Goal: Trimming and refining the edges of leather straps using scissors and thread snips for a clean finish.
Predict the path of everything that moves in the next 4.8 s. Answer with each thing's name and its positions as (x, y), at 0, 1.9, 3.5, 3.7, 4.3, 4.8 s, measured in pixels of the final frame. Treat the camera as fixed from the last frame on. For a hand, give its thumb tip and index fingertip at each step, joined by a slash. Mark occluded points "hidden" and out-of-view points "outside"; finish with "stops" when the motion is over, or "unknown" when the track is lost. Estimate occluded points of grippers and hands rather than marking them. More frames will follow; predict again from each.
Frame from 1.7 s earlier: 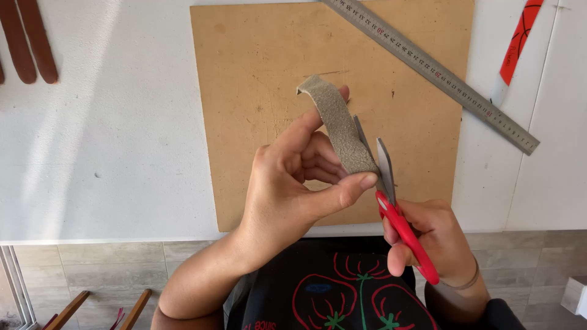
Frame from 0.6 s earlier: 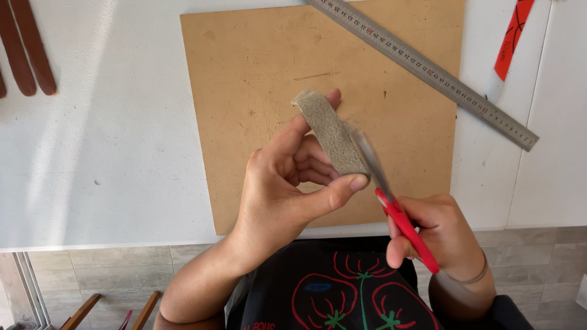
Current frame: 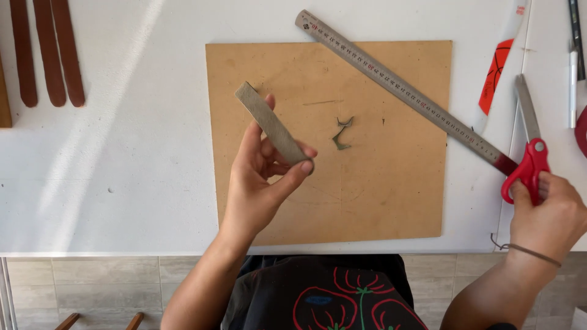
olive leather strap with beige suede back: (273, 126) (284, 128) (191, 54) (72, 56) (166, 158) (165, 168)
pair of dark green leather straps: hidden outside hidden outside (203, 148) (199, 150)
left hand: (309, 164)/(271, 100) (251, 179)/(246, 154) (129, 46)/(141, 31) (56, 93)/(58, 76) (164, 194)/(142, 184) (170, 167)/(151, 171)
right hand: (518, 183)/(539, 174) outside unknown

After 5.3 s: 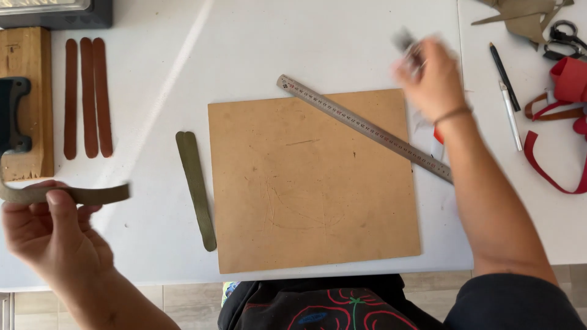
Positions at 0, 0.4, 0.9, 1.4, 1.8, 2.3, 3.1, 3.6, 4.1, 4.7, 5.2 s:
olive leather strap with beige suede back: (55, 193) (271, 179) (304, 165) (311, 142) (287, 131) (287, 124) (307, 151) (307, 151) (308, 148) (306, 151) (304, 153)
metal thread snips: (410, 50) (411, 122) (396, 137) (343, 141) (379, 131) (345, 119) (351, 155) (350, 159) (354, 155) (353, 160) (353, 165)
steel ruler: (371, 131) (391, 119) (437, 84) stops
left hand: (63, 188)/(54, 186) (274, 181)/(273, 171) (300, 164)/(297, 147) (335, 153)/(341, 139) (326, 142)/(330, 121) (319, 137)/(325, 127) (331, 169)/(338, 161) (332, 173)/(342, 166) (333, 164)/(341, 165) (332, 171)/(340, 165) (333, 174)/(342, 169)
right hand: (397, 73)/(416, 60) (394, 129)/(420, 124) (374, 132)/(373, 126) (321, 146)/(314, 131) (346, 135)/(350, 129) (359, 160)/(359, 101) (368, 168)/(366, 163) (367, 174)/(367, 166) (370, 168)/(371, 162) (367, 177)/(373, 165) (371, 181)/(374, 166)

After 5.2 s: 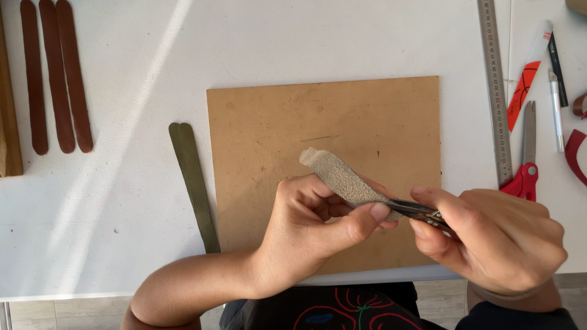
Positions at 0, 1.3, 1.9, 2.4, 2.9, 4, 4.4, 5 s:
olive leather strap with beige suede back: (341, 179) (335, 172) (337, 173) (340, 176) (338, 176) (342, 173) (334, 165) (337, 162)
metal thread snips: (422, 213) (429, 210) (421, 209) (422, 210) (427, 213) (422, 203) (437, 188) (430, 190)
left hand: (383, 211)/(392, 203) (378, 202)/(386, 196) (383, 209)/(390, 198) (385, 212)/(389, 202) (386, 214)/(391, 203) (388, 210)/(393, 197) (381, 195)/(388, 180) (379, 193)/(389, 184)
right hand: (424, 215)/(425, 192) (431, 211)/(426, 187) (427, 205)/(424, 190) (424, 213)/(425, 193) (430, 209)/(426, 189) (414, 207)/(417, 189) (410, 198)/(421, 192) (429, 191)/(423, 169)

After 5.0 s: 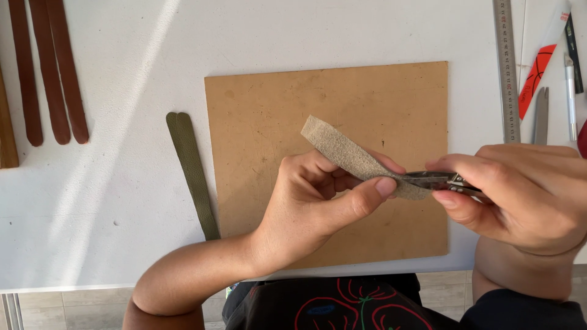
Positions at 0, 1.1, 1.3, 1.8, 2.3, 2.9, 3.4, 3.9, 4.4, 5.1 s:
olive leather strap with beige suede back: (344, 152) (269, 117) (264, 120) (263, 122) (275, 129) (285, 140) (286, 143) (290, 142) (290, 144) (292, 147)
metal thread snips: (442, 182) (338, 133) (340, 135) (336, 138) (347, 145) (358, 159) (357, 160) (366, 156) (362, 157) (359, 160)
left hand: (389, 185)/(400, 176) (312, 127)/(310, 136) (311, 134)/(311, 135) (309, 138)/(311, 131) (327, 142)/(330, 144) (334, 162)/(339, 153) (339, 163)/(344, 156) (338, 152)/(340, 159) (333, 159)/(336, 155) (339, 164)/(342, 156)
right hand: (441, 183)/(435, 159) (336, 137)/(346, 132) (338, 142)/(347, 134) (337, 143)/(347, 138) (348, 152)/(361, 145) (359, 168)/(372, 164) (357, 170)/(372, 164) (349, 162)/(359, 158) (363, 164)/(371, 157) (360, 168)/(373, 162)

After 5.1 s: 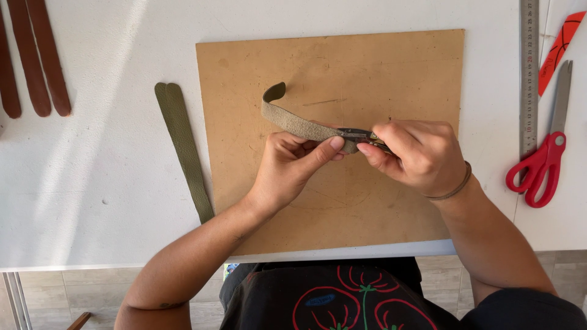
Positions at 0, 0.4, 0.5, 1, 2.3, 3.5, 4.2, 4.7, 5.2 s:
olive leather strap with beige suede back: (292, 122) (293, 123) (292, 123) (303, 124) (325, 113) (335, 135) (321, 135) (313, 127) (310, 127)
metal thread snips: (365, 137) (366, 137) (364, 139) (375, 142) (432, 135) (409, 147) (389, 152) (374, 152) (374, 152)
left hand: (343, 140)/(347, 132) (347, 144)/(350, 134) (347, 145)/(350, 134) (349, 147)/(350, 128) (242, 93)/(302, 93) (353, 168)/(353, 141) (345, 160)/(353, 143) (341, 155)/(339, 140) (339, 156)/(338, 138)
right hand: (366, 146)/(380, 139) (368, 148)/(381, 141) (365, 149)/(379, 141) (359, 151)/(372, 135) (411, 149)/(419, 146) (388, 164)/(393, 152) (387, 161)/(405, 151) (374, 160)/(393, 152) (372, 156)/(394, 154)

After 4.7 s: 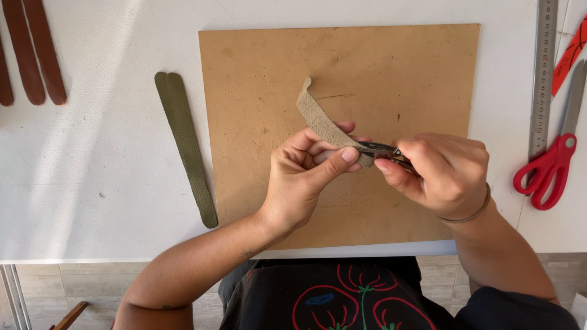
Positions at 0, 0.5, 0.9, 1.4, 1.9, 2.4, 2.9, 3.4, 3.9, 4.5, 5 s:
left hand: (351, 155)/(349, 139) (350, 156)/(349, 137) (349, 154)/(348, 135) (350, 155)/(346, 144) (351, 155)/(346, 125) (351, 155)/(347, 126) (344, 147)/(350, 151) (347, 148)/(356, 148) (350, 151)/(363, 147) (351, 153)/(362, 146) (351, 154)/(359, 132)

